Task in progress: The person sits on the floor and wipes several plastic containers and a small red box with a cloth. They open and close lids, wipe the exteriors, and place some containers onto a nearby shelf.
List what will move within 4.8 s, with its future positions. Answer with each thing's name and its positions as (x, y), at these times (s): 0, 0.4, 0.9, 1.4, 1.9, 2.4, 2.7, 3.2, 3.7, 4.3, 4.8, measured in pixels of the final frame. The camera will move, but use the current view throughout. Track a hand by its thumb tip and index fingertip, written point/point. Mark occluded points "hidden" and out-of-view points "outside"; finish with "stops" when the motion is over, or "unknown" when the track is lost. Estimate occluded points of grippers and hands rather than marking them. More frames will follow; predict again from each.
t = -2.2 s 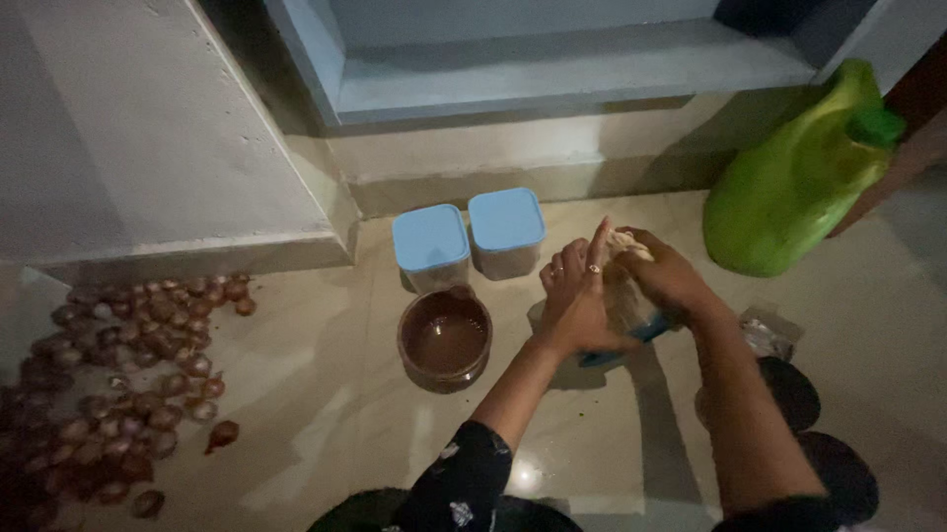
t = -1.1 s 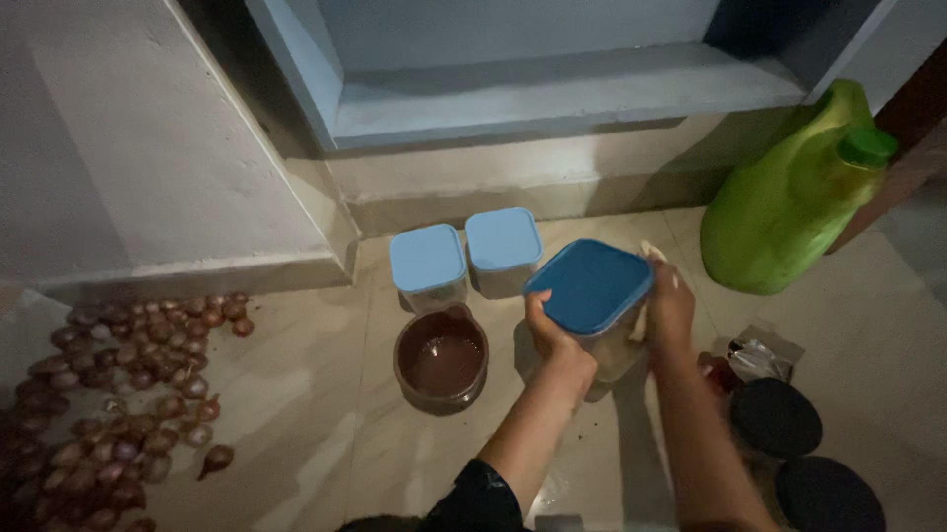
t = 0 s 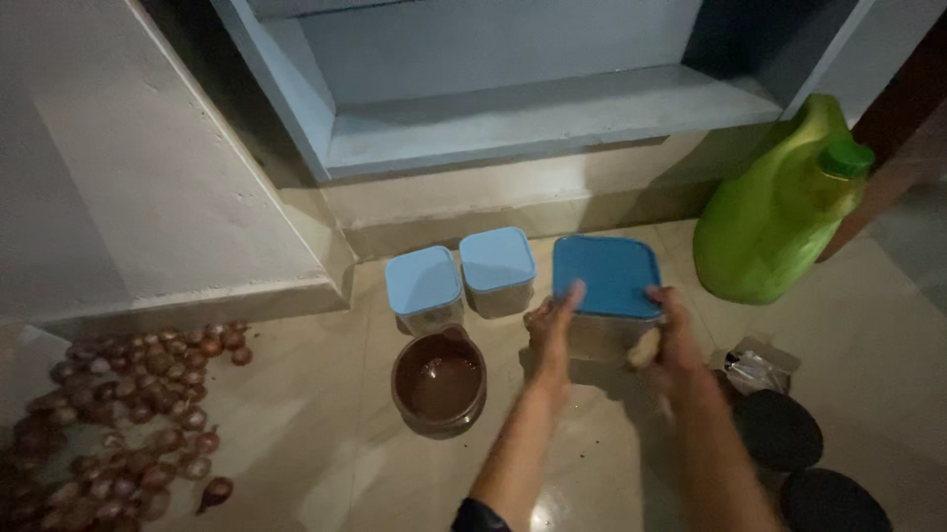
clear container with dark blue lid: (607, 293) (611, 335) (601, 323) (570, 289) (575, 279) (627, 306) (612, 325) (597, 342) (580, 302) (614, 295) (566, 301)
beige cloth: (644, 349) (682, 344) (646, 266) (617, 295) (632, 313) (666, 372) (679, 302) (671, 310) (605, 282) (626, 367) (608, 354)
left hand: (582, 291)/(570, 291) (560, 300)/(578, 312) (559, 302)/(576, 298) (557, 288)/(584, 294) (545, 279)/(555, 281) (566, 299)/(589, 312) (563, 278)/(560, 281) (533, 315)/(547, 303) (581, 309)/(553, 248) (570, 324)/(549, 292) (589, 321)/(514, 256)
right hand: (661, 279)/(623, 284) (655, 280)/(649, 287) (642, 259)/(620, 269) (587, 297)/(632, 310) (641, 305)/(640, 295) (708, 311)/(662, 292) (666, 296)/(638, 291) (658, 298)/(636, 307) (582, 278)/(598, 263) (671, 293)/(628, 279) (642, 333)/(601, 322)

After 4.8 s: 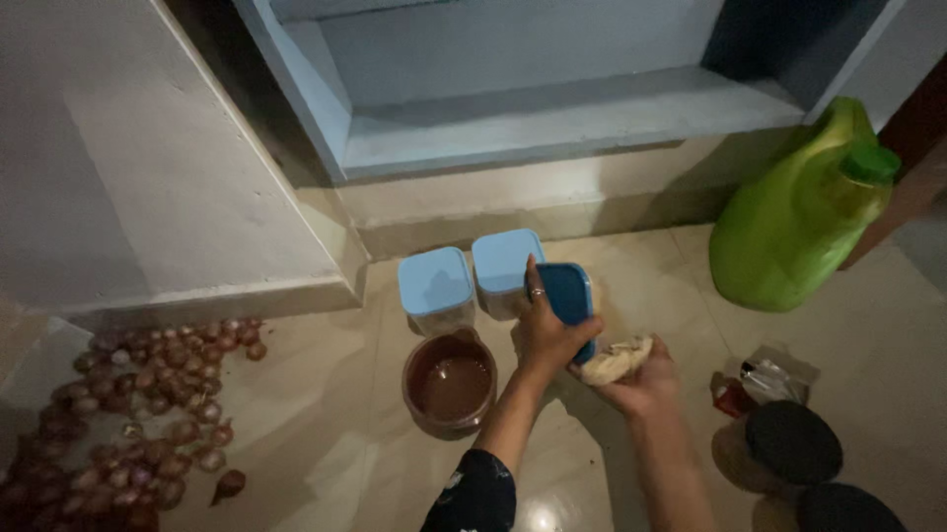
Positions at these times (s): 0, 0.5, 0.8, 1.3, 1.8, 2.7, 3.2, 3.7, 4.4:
clear container with dark blue lid: (574, 307) (631, 286) (613, 289) (593, 263) stops
beige cloth: (616, 361) (694, 332) (690, 341) (745, 333) (756, 350) (716, 286) (692, 312) (663, 309) (767, 325)
small red tea box: (756, 384) (756, 384) (756, 384) hidden hidden (647, 289) (630, 293) (615, 311) (687, 331)
left hand: (597, 327)/(522, 261) (637, 338)/(609, 242) (617, 333)/(627, 254) (701, 373)/(732, 333) (737, 385)/(739, 356) (649, 278)/(647, 276) (595, 252)/(582, 256) (619, 275)/(639, 275) (713, 339)/(671, 286)
right hand: (651, 339)/(609, 328) (740, 309)/(702, 286) (733, 311)/(696, 298) (808, 327)/(762, 298) (812, 334)/(772, 313) (683, 283)/(695, 298) (687, 303)/(655, 294) (653, 311)/(642, 293) (781, 302)/(764, 318)

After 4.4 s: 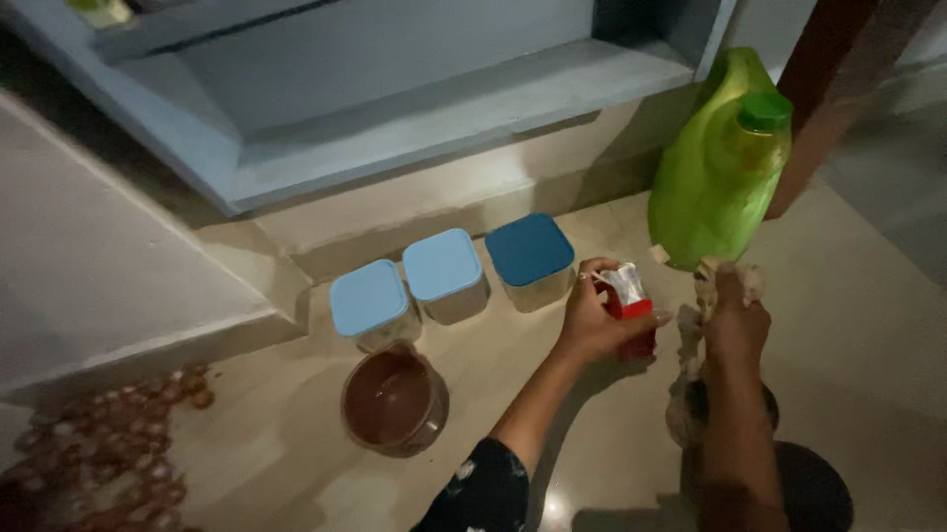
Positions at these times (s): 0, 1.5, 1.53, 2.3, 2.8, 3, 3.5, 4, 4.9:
beige cloth: (713, 296) (761, 380) (748, 380) (277, 400) (339, 399) (353, 408) stops
small red tea box: (630, 313) (615, 272) (615, 272) (615, 272) (615, 272) (615, 272) (629, 254) (595, 225) (428, 215)
round jar with black lid: (722, 411) (693, 396) (680, 396) (583, 370) stops
left hand: (656, 319)/(612, 268) (695, 435)/(685, 346) (683, 430)/(672, 343) (413, 282)/(416, 247) (377, 362)/(386, 347) (431, 305)/(435, 289) (577, 265)/(574, 253) (522, 256)/(535, 208) (424, 159)/(428, 151)
right hand: (723, 272)/(711, 288) (789, 312)/(744, 316) (778, 307)/(736, 315) (418, 279)/(417, 279) (386, 377)/(389, 346) (447, 294)/(447, 290) (617, 283)/(654, 246) (617, 226)/(617, 195) (480, 194)/(464, 165)

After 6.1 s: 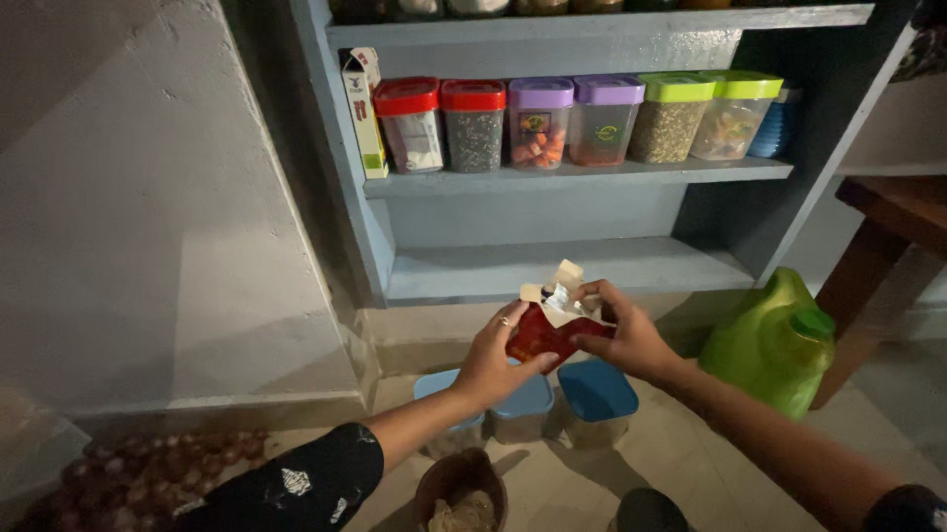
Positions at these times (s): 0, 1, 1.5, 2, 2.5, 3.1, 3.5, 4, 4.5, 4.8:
small red tea box: (556, 327) (558, 347) (561, 343) (565, 341) (553, 364) (562, 357) (577, 334) (566, 306) (567, 321) (551, 318)
left hand: (555, 358)/(529, 297) (541, 316)/(531, 315) (541, 308)/(534, 310) (544, 300)/(540, 310) (534, 327)/(520, 293) (545, 303)/(549, 298) (572, 394)/(548, 270) (570, 354)/(550, 253) (569, 363)/(566, 272) (557, 368)/(537, 272)
right hand: (576, 341)/(574, 300) (571, 329)/(574, 310) (574, 322)/(582, 299) (576, 316)/(573, 306) (572, 322)/(560, 325) (565, 331)/(572, 321) (581, 305)/(577, 304) (545, 335)/(565, 305) (562, 310)/(558, 298) (541, 355)/(570, 288)

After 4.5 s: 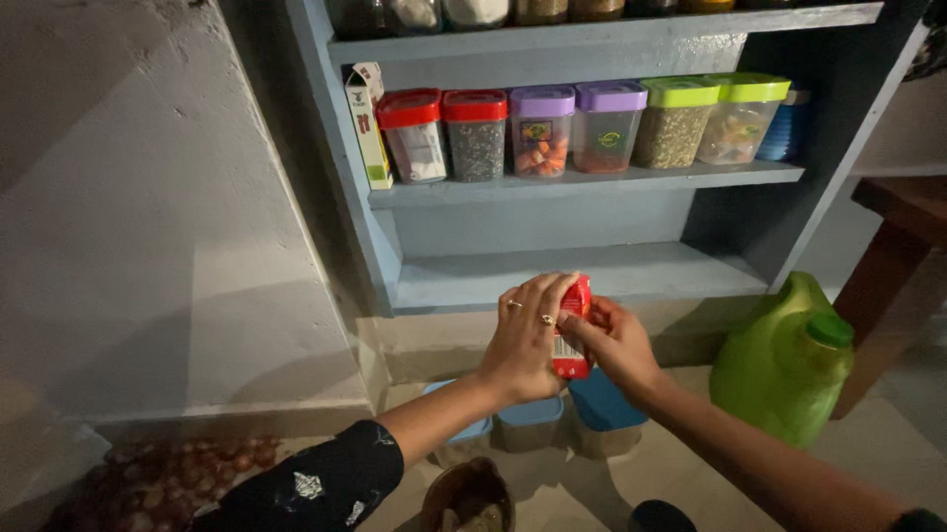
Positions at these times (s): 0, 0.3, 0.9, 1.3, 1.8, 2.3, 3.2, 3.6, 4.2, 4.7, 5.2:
small red tea box: (573, 327) (557, 323) (574, 347) (595, 377) (652, 384) (671, 409) (665, 421) (670, 423) (670, 419) (680, 433) (679, 439)
left hand: (575, 368)/(570, 277) (564, 374)/(542, 278) (576, 398)/(559, 295) (596, 430)/(592, 329) (668, 439)/(648, 323) (655, 450)/(688, 361) (596, 449)/(605, 398) (623, 452)/(627, 399) (622, 465)/(626, 431) (672, 433)/(674, 421) (662, 432)/(663, 432)
right hand: (568, 315)/(564, 302) (547, 360)/(577, 292) (616, 311)/(579, 328) (663, 354)/(649, 358) (659, 337)/(662, 354) (699, 395)/(679, 368) (674, 441)/(669, 411) (683, 437)/(677, 402) (681, 417)/(676, 393) (699, 430)/(697, 428) (697, 437)/(693, 436)

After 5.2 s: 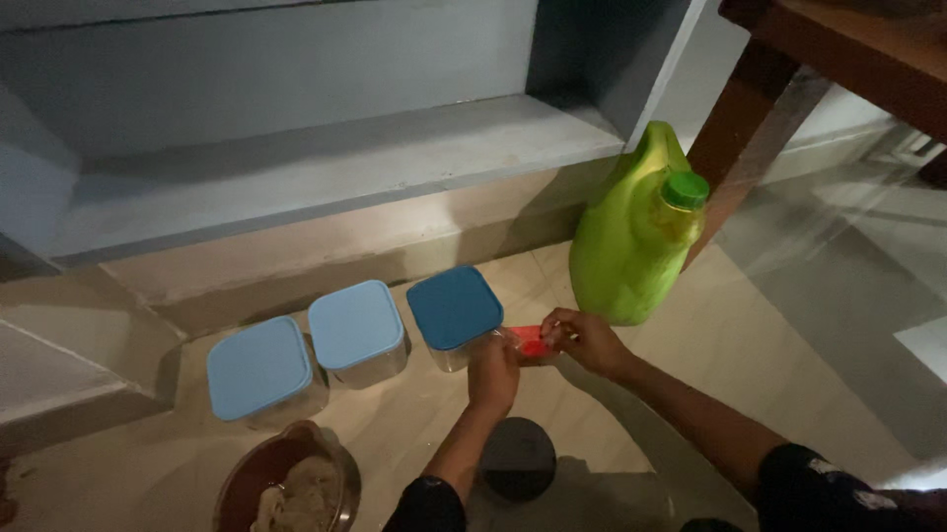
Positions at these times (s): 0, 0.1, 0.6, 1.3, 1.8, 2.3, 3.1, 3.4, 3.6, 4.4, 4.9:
left hand: (511, 342)/(513, 341) (508, 342)/(511, 340) (511, 337)/(515, 337) (526, 341)/(528, 336) (511, 340)/(512, 339) (513, 331)/(514, 314) (508, 297)/(504, 299) (516, 316)/(517, 311) (511, 314)/(510, 301) (511, 348)/(519, 340) (500, 332)/(518, 319)

